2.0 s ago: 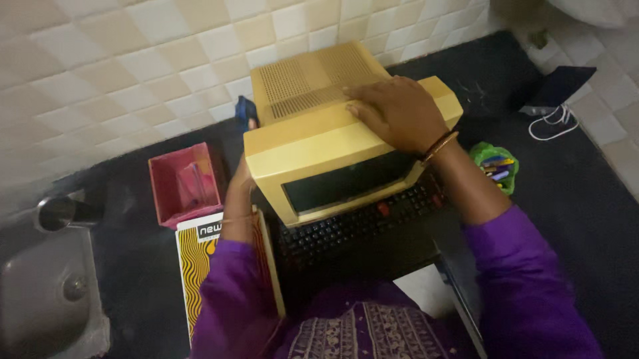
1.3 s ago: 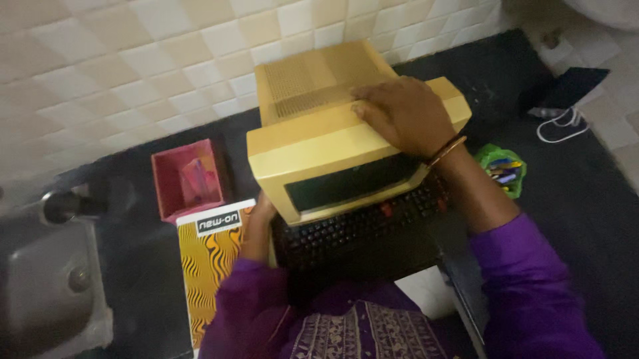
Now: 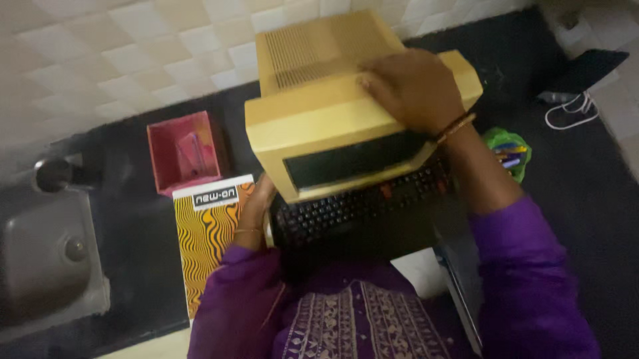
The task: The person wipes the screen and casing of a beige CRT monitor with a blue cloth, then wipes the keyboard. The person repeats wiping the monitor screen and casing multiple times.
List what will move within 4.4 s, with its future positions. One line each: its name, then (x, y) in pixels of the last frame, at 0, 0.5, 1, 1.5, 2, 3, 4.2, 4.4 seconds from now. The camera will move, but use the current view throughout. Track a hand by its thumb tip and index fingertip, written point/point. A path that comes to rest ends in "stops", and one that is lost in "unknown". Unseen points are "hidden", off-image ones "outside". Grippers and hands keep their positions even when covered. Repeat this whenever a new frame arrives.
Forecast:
blue cloth: (245, 97) (238, 151) (371, 124) (405, 130) (303, 174) (307, 159) (475, 64) (442, 45)
left hand: (277, 159)/(288, 160) (258, 160)/(275, 150) (361, 152)/(352, 97) (305, 134)/(299, 106) (291, 128)/(296, 110) (293, 130)/(300, 113) (289, 130)/(296, 111) (288, 131)/(295, 112)
right hand: (365, 81)/(366, 66) (377, 79)/(371, 67) (355, 170)/(357, 124) (355, 161)/(402, 128) (296, 214)/(299, 181) (293, 201)/(293, 172) (488, 119)/(467, 88) (487, 94)/(453, 74)

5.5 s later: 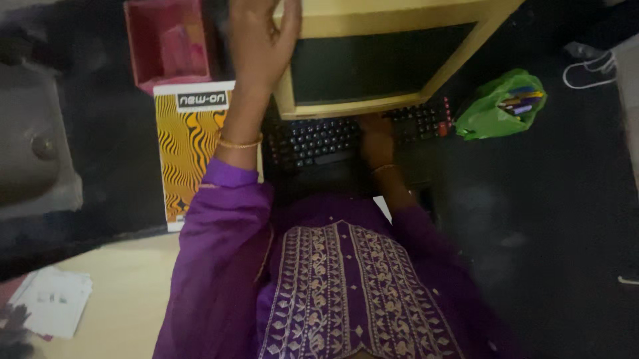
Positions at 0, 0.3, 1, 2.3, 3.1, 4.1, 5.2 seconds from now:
blue cloth: (320, 100) (289, 126) (392, 135) (374, 124) (438, 114) (390, 122) (440, 91)
right hand: (363, 130)/(362, 112) (305, 146)/(280, 134) (391, 160)/(381, 144) (358, 158)/(371, 128) (438, 138)/(440, 118) (397, 142)/(389, 130) (444, 111)/(440, 95)

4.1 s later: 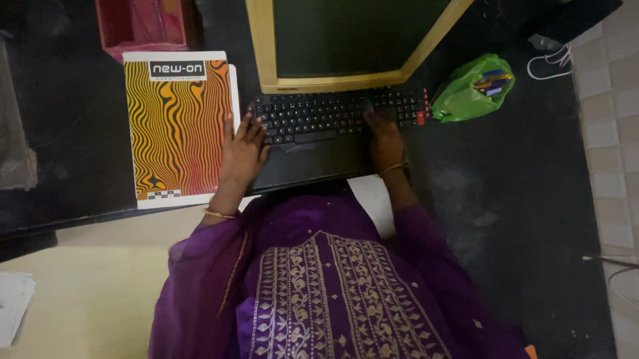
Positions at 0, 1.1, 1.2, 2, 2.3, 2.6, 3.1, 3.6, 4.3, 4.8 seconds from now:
blue cloth: (371, 109) (423, 80) (429, 100) (319, 117) (397, 106) (369, 99) (241, 115) (311, 133) (293, 130) (291, 159)
left hand: (268, 147)/(263, 127) (268, 146)/(264, 126) (268, 146)/(264, 127) (268, 144)/(263, 126) (267, 145)/(260, 120) (265, 143)/(259, 120) (232, 133)/(225, 111) (264, 146)/(263, 128) (283, 142)/(288, 128) (249, 117)/(249, 100)
right hand: (378, 131)/(370, 118) (426, 101)/(423, 84) (428, 117)/(427, 102) (330, 142)/(316, 127) (403, 113)/(400, 104) (369, 112)/(361, 101) (261, 135)/(245, 127) (333, 146)/(314, 141) (269, 187)/(262, 179) outside

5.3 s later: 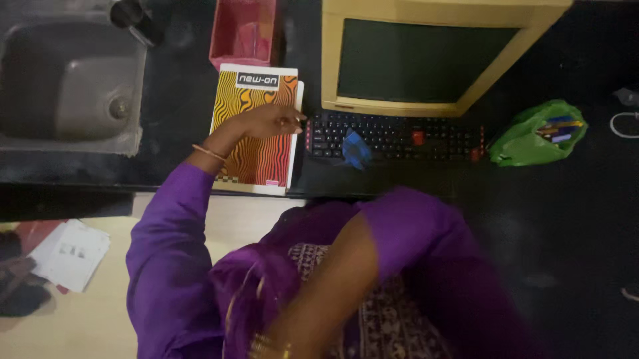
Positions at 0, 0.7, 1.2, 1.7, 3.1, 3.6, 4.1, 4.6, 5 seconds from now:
blue cloth: (355, 150) (348, 138) (449, 1) outside outside outside outside outside outside
left hand: (300, 131)/(304, 119) (317, 114)/(320, 100) outside outside outside outside outside outside outside
right hand: (306, 348)/(251, 347) (347, 154)/(341, 138) (448, 39)/(444, 19) (321, 1)/outside outside (398, 7)/outside outside outside outside

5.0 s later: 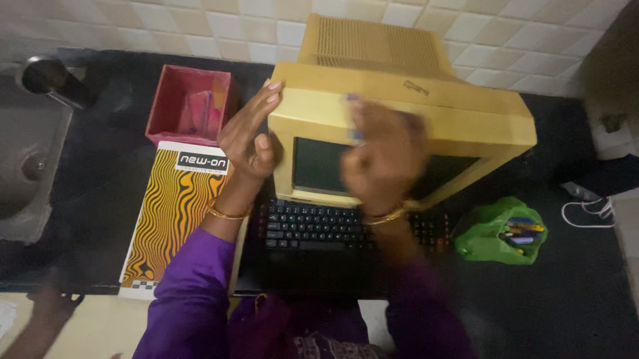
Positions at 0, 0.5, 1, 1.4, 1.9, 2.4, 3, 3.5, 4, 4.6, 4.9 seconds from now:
blue cloth: (359, 119) (470, 127) (351, 116) (421, 127) (377, 126) (429, 123) (268, 110) (494, 152) (298, 132) (303, 159) (305, 172)
left hand: (262, 133)/(275, 93) (264, 129)/(277, 97) (265, 131)/(277, 95) (268, 129)/(279, 95) (262, 136)/(275, 96) (258, 130)/(271, 101) (281, 156)/(261, 116) (289, 177)/(268, 132) (258, 168)/(278, 133) (275, 179)/(270, 139) (273, 180)/(270, 140)
right hand: (368, 138)/(357, 117) (489, 134)/(470, 112) (336, 131)/(326, 107) (429, 139)/(418, 123) (386, 139)/(376, 107) (440, 139)/(430, 119) (284, 137)/(272, 97) (499, 158)/(490, 131) (282, 170)/(283, 135) (377, 208)/(425, 195) (291, 195)/(323, 163)

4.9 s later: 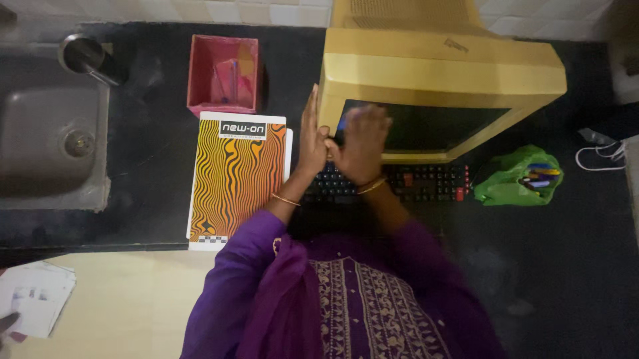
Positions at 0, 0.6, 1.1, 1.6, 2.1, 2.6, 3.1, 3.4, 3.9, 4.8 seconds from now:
blue cloth: (345, 120) (343, 121) (342, 122) (375, 150) (363, 110) (405, 132) (439, 149) (530, 117) (497, 132) (377, 79)
right hand: (332, 143)/(362, 110) (418, 142)/(469, 129) (324, 142)/(355, 106) (361, 170)/(376, 143) (336, 131)/(374, 92) (422, 125)/(473, 103) (402, 160)/(441, 152) (482, 126)/(532, 121) (440, 143)/(485, 138) (357, 92)/(380, 53)

